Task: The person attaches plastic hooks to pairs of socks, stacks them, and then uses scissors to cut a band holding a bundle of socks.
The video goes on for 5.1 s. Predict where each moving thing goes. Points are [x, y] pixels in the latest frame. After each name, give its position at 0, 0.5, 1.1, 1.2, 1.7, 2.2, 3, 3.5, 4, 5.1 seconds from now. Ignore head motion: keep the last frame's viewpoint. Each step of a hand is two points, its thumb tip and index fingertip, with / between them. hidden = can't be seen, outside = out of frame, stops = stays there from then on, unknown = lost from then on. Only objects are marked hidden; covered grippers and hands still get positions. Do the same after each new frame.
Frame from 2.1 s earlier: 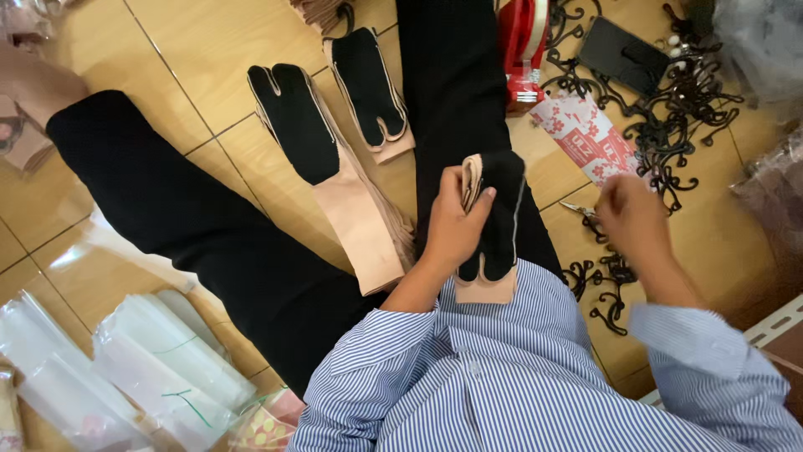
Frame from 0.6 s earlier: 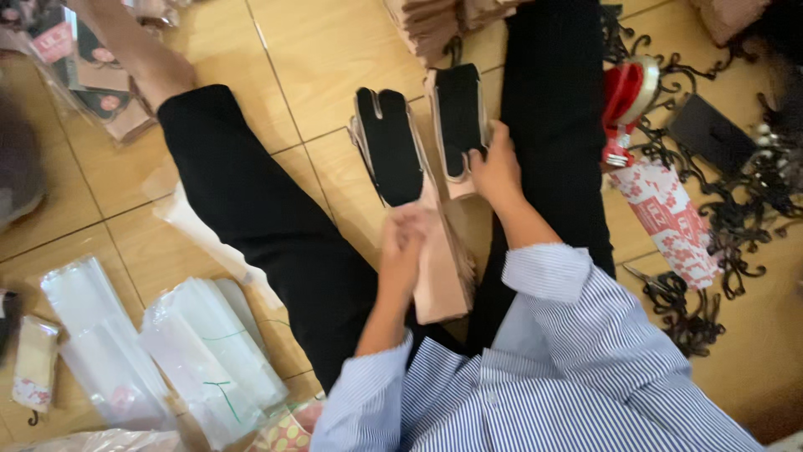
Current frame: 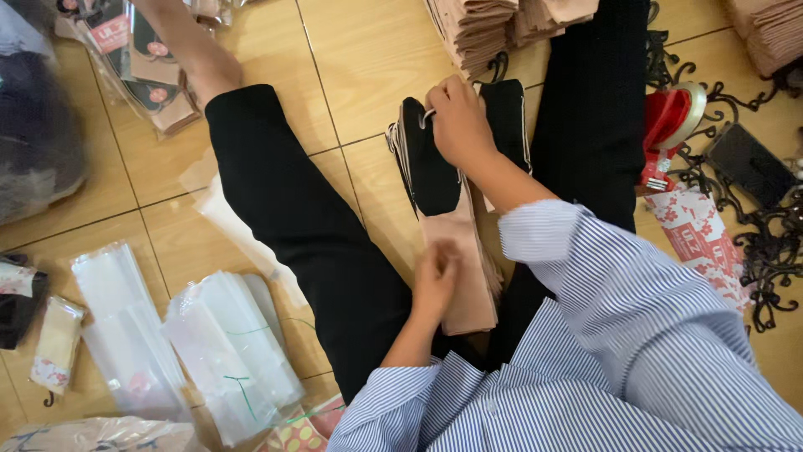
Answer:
beige and black split-toe sock pair: [442, 211] [604, 175] [619, 276] [603, 286] [599, 283] [607, 282] [637, 300] [609, 287] [541, 181] [505, 136]
black plastic hook: hidden hidden hidden hidden [660, 363] [636, 289] [630, 215] [637, 205] [547, 92] [504, 59]
left hand: [453, 259]/[452, 243] [531, 299]/[530, 296] [597, 225]/[605, 246] [601, 210]/[597, 219] [607, 233]/[585, 214] [617, 242]/[600, 210] [651, 271]/[614, 211] [615, 259]/[599, 221] [566, 151]/[528, 110] [443, 234]/[412, 211]

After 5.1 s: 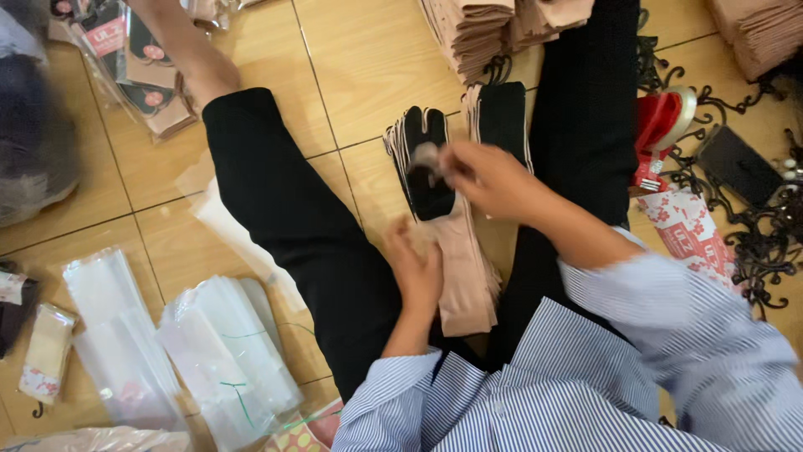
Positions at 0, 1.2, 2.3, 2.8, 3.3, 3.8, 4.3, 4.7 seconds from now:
beige and black split-toe sock pair: [439, 213] [594, 292] [631, 299] [596, 274] [507, 145] stops
black plastic hook: hidden [685, 304] [620, 226] [611, 201] [505, 67] [513, 65] stops
left hand: [441, 240]/[410, 218] [589, 223]/[586, 224] [639, 264]/[596, 219] [602, 225]/[583, 212] [477, 201]/[446, 172] [469, 271]/[468, 256] [452, 250]/[449, 234] [449, 253]/[447, 239]
right hand: [457, 171]/[449, 165] [615, 347]/[600, 339] [651, 214]/[641, 211] [614, 222]/[661, 169] [518, 166]/[530, 141] [446, 120]/[439, 101] [440, 130]/[445, 115] [444, 137]/[437, 129]

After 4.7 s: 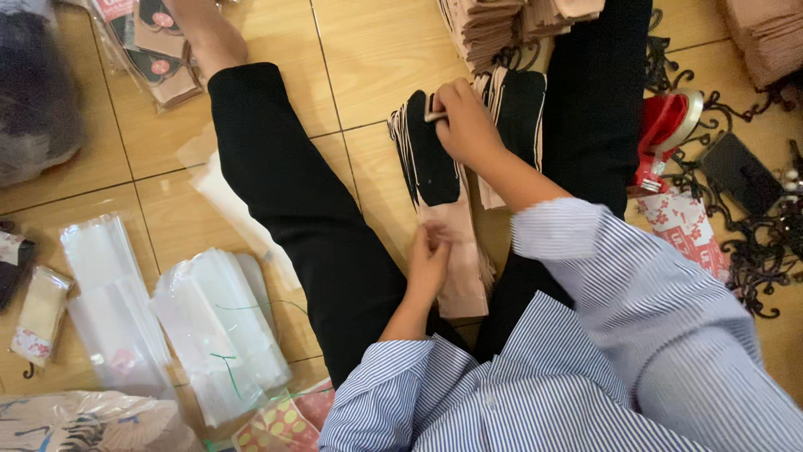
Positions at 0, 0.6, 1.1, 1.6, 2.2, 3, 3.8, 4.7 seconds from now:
beige and black split-toe sock pair: [443, 203] [601, 223] [622, 270] [595, 275] [606, 287] [604, 289] [523, 136] [530, 136]
beige and black split-toe sock pair: hidden [456, 206] [456, 206] [456, 206] [456, 206] [456, 206] [456, 206] [505, 235]
black plastic hook: hidden hidden hidden [637, 295] [631, 280] [636, 219] hidden hidden
left hand: [446, 244]/[445, 230] [561, 338]/[553, 324] [595, 232]/[607, 239] [603, 231]/[561, 204] [624, 247]/[603, 222] [617, 252]/[602, 229] [492, 198]/[460, 171] [466, 247]/[439, 216]
right hand: [449, 127]/[441, 118] [639, 93]/[642, 83] [660, 273]/[664, 265] [638, 286]/[649, 287] [626, 282]/[644, 273] [652, 210]/[633, 209] [531, 159]/[552, 131] [540, 185]/[524, 171]

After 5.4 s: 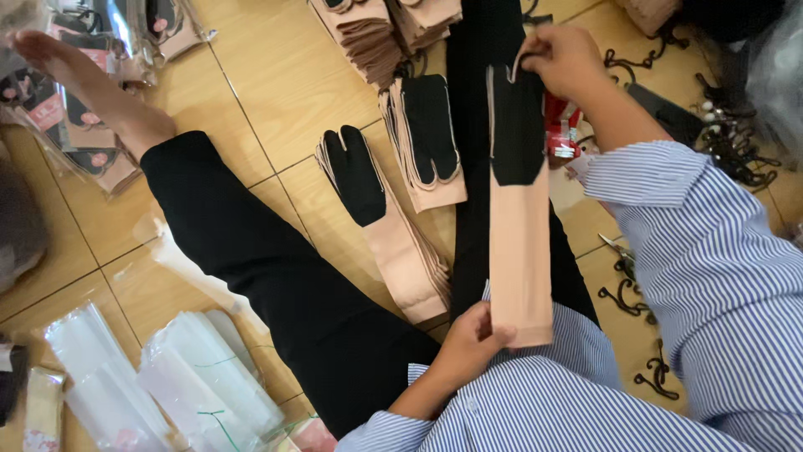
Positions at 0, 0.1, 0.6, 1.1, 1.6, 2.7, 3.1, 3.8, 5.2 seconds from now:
beige and black split-toe sock pair: [519, 195] [519, 191] [516, 251] [518, 248] [540, 257] [436, 134] [416, 135] stops
beige and black split-toe sock pair: [376, 221] [376, 221] [376, 221] [376, 221] [376, 221] [376, 221] [376, 221] [382, 220] [527, 242]
black plastic hook: hidden hidden [622, 292] [609, 288] [563, 166] hidden hidden hidden hidden
left hand: [509, 327]/[505, 314] [516, 323]/[505, 312] [491, 181]/[499, 182] [517, 205]/[494, 194] [541, 221]/[533, 206] [403, 188]/[386, 169] [415, 242]/[409, 229] [410, 245]/[406, 234] [501, 231]/[513, 235]
right hand: [525, 65]/[521, 57] [527, 53]/[525, 49] [535, 307]/[525, 301] [613, 287]/[624, 281] [578, 165]/[576, 150] [438, 154]/[455, 126] [385, 135]/[388, 84] [356, 135]/[348, 132] [562, 216]/[555, 211]

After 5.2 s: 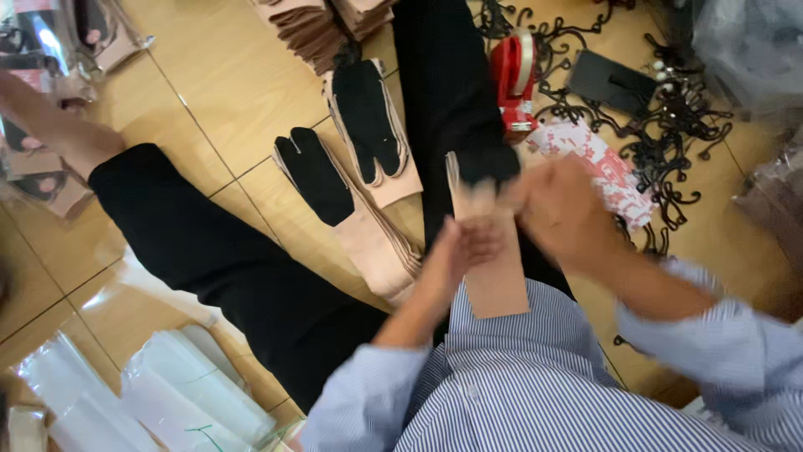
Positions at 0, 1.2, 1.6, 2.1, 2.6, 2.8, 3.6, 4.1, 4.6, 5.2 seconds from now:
beige and black split-toe sock pair: [489, 226] [494, 237] [490, 242] [497, 245] [512, 252] [508, 252] [385, 124] stops
beige and black split-toe sock pair: [344, 220] [344, 220] [344, 220] [344, 220] [344, 220] [344, 220] [344, 220] [351, 218] [406, 173] [478, 173]
black plastic hook: hidden hidden hidden [622, 221] [492, 197] [518, 177] hidden hidden hidden hidden
black-handled scissors: [592, 221] [592, 221] [592, 221] [588, 191] stops
left hand: [462, 219]/[477, 220] [486, 201]/[474, 183] [480, 206]/[473, 188] [489, 211]/[482, 196] [513, 215]/[503, 196] [503, 214]/[498, 196] [353, 223]/[341, 209] [390, 252]/[386, 240] [398, 256]/[399, 250] [481, 301]/[471, 292]
right hand: [518, 197]/[511, 193] [636, 242]/[645, 238] [613, 250]/[629, 258] [628, 215]/[626, 216] [495, 169]/[485, 161] [528, 164]/[513, 171] [391, 138]/[400, 103] [313, 136]/[303, 131] [403, 58]/[404, 43] [470, 41]/[464, 21]

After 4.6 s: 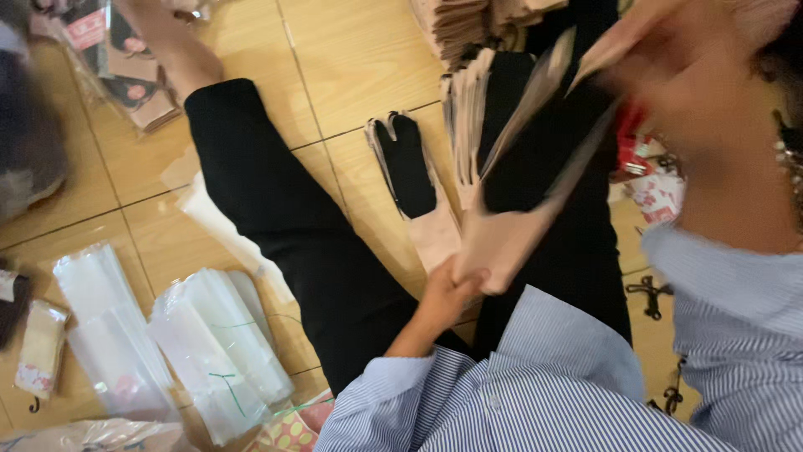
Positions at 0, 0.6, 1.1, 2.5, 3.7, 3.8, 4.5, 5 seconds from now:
beige and black split-toe sock pair: [527, 188] [587, 207] [575, 261] [549, 304] [556, 318] [557, 319] [569, 326] [567, 315]
black plastic hook: hidden hidden hidden hidden [653, 273] [620, 261] [587, 269] [565, 250]
left hand: [482, 267]/[478, 260] [562, 337]/[546, 324] [573, 186]/[577, 187] [543, 298]/[527, 264] [552, 295]/[543, 261] [554, 296]/[543, 262] [569, 297]/[560, 285] [563, 283]/[562, 266]
right hand: [590, 75]/[603, 60] [617, 71]/[620, 49] [584, 315]/[572, 306] [616, 250]/[625, 229] [662, 262]/[651, 270] [633, 258]/[621, 255] [614, 251]/[597, 234] [578, 242]/[574, 247]

